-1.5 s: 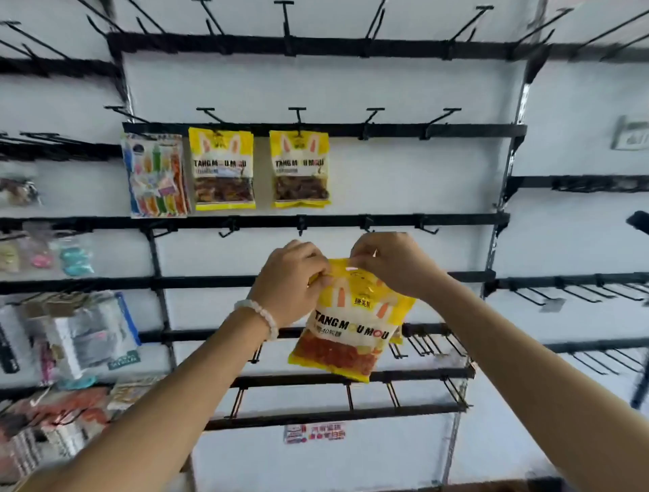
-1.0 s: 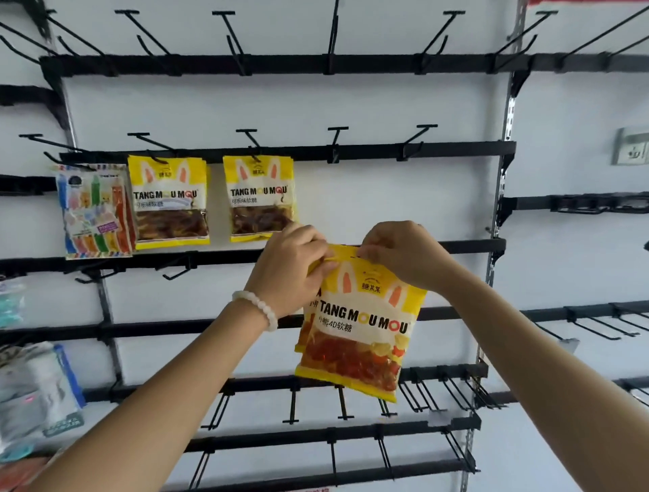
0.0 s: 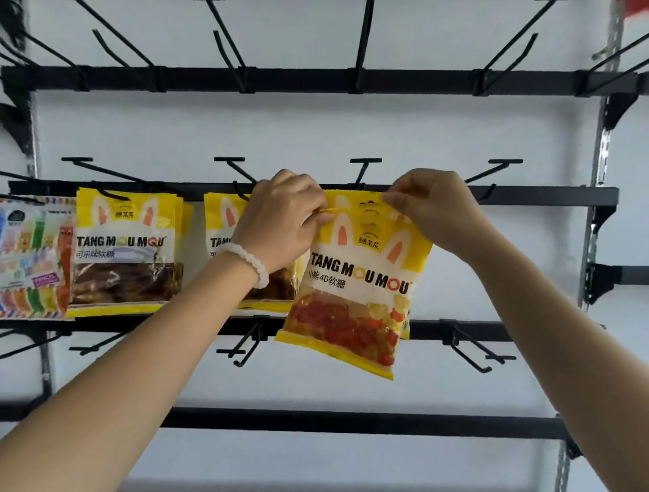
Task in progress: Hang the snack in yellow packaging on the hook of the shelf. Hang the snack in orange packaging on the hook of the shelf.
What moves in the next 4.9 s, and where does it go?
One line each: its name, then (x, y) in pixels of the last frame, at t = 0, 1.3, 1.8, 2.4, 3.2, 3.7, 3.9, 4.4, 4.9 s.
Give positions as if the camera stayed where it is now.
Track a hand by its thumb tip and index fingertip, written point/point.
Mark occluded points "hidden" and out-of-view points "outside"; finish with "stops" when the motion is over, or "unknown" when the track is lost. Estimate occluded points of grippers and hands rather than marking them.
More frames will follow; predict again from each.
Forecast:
yellow gummy bear bags: (355, 281) (345, 264) (354, 249) (353, 253) (354, 260) stops
left hand: (330, 214)/(318, 214) (322, 200)/(313, 200) (321, 182)/(309, 183) (324, 199)/(313, 185) (96, 429)/(105, 412) outside outside outside outside
right hand: (382, 191)/(385, 198) (378, 212)/(382, 216) (378, 174)/(380, 186) (377, 205)/(384, 192) (173, 413)/(203, 396) outside outside outside outside

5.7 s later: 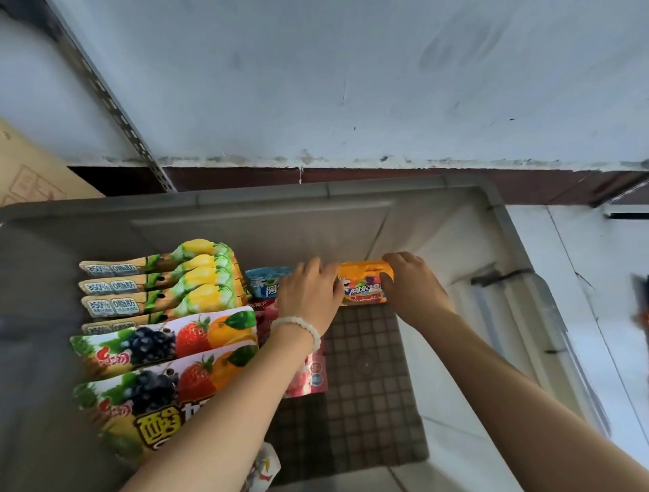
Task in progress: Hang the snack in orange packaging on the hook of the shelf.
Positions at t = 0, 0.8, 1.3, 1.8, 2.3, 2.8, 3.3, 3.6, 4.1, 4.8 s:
orange candy bags: (363, 283) (360, 291) (407, 287) hidden hidden hidden hidden hidden hidden hidden
left hand: (342, 277)/(334, 267) (334, 296)/(331, 293) (380, 288)/(371, 284) unknown
right hand: (385, 269)/(384, 255) (380, 261)/(375, 264) (463, 247)/(454, 250) unknown

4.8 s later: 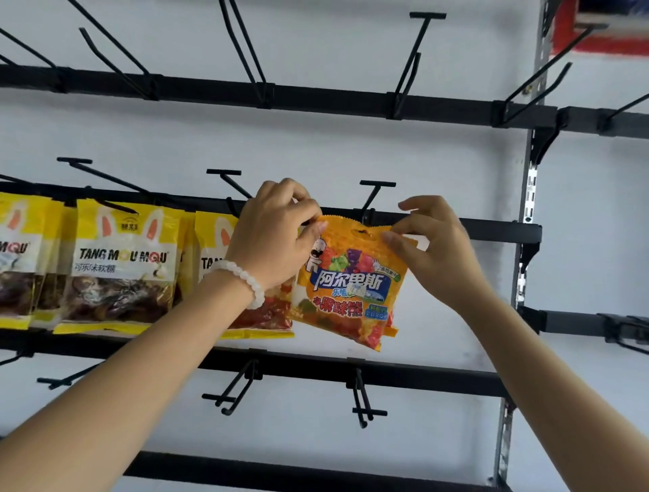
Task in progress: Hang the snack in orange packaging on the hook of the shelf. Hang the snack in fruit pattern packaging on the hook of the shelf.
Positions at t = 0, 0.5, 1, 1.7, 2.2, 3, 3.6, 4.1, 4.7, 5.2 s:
orange candy bags: (351, 282) (365, 267) (356, 279) (368, 280) (374, 279) (374, 279) hidden hidden hidden hidden
left hand: (323, 220)/(310, 222) (333, 207)/(318, 210) (328, 225)/(313, 225) (310, 243)/(299, 234) (178, 375)/(177, 371) unknown
right hand: (383, 232)/(384, 238) (397, 200)/(399, 214) (380, 219)/(383, 228) (380, 243)/(390, 235) (311, 389)/(325, 386) unknown

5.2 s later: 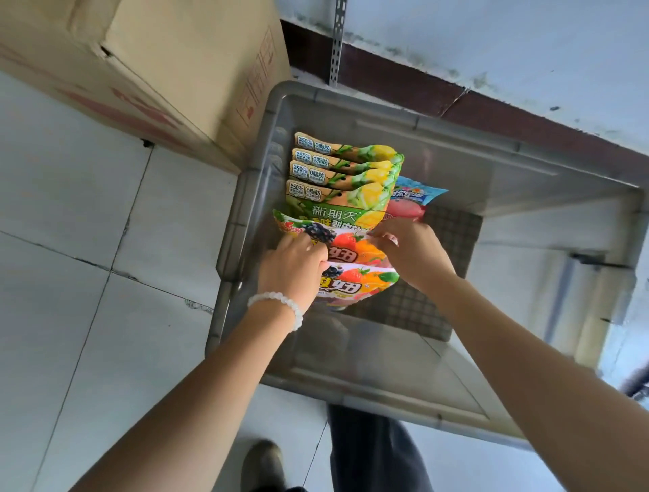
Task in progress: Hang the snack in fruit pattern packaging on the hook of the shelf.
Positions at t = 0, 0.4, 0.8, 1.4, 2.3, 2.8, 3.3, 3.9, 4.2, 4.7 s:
fruit pattern candy bags: (345, 264) (359, 282) hidden hidden hidden hidden hidden hidden hidden hidden
left hand: (324, 255)/(318, 256) (317, 317)/(310, 317) unknown
right hand: (373, 232)/(372, 230) (417, 280)/(410, 277) unknown

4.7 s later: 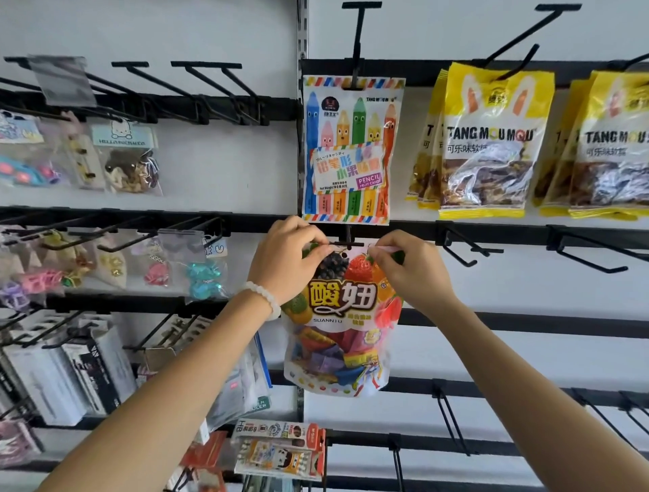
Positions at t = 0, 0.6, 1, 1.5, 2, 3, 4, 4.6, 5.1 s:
left hand: (330, 244)/(322, 244) (333, 240)/(328, 241) (335, 240)/(331, 242) (331, 236)/(325, 241) (336, 246)/(327, 251) (324, 270)/(313, 263) outside outside outside
right hand: (369, 246)/(371, 251) (371, 244)/(373, 250) (377, 241)/(377, 249) (370, 241)/(372, 248) (374, 247)/(378, 254) (370, 276)/(380, 270) outside outside outside

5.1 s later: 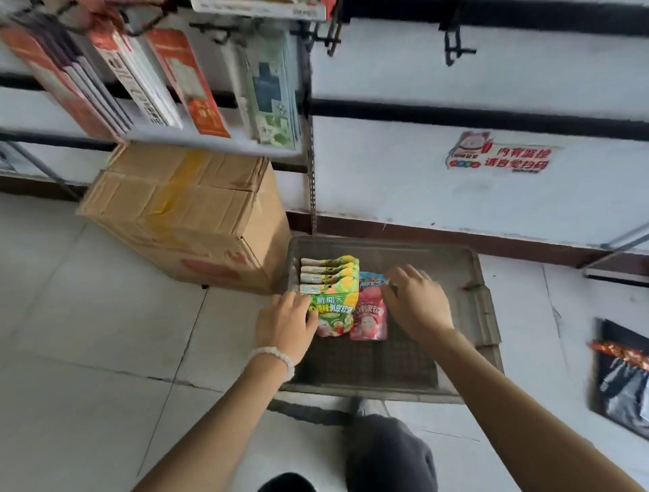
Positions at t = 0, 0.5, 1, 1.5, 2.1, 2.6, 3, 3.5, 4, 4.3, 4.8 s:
green peelable gummy bags: (332, 302) (332, 302) (331, 299) (335, 306) (364, 275) hidden hidden hidden hidden hidden hidden
left hand: (316, 304)/(310, 293) (329, 294)/(323, 281) (329, 291)/(323, 289) (329, 296)/(323, 295) (345, 276)/(336, 276) unknown
right hand: (385, 283)/(389, 278) (360, 279)/(363, 273) (345, 275)/(350, 269) (342, 283)/(342, 283) (387, 231)/(384, 234) unknown

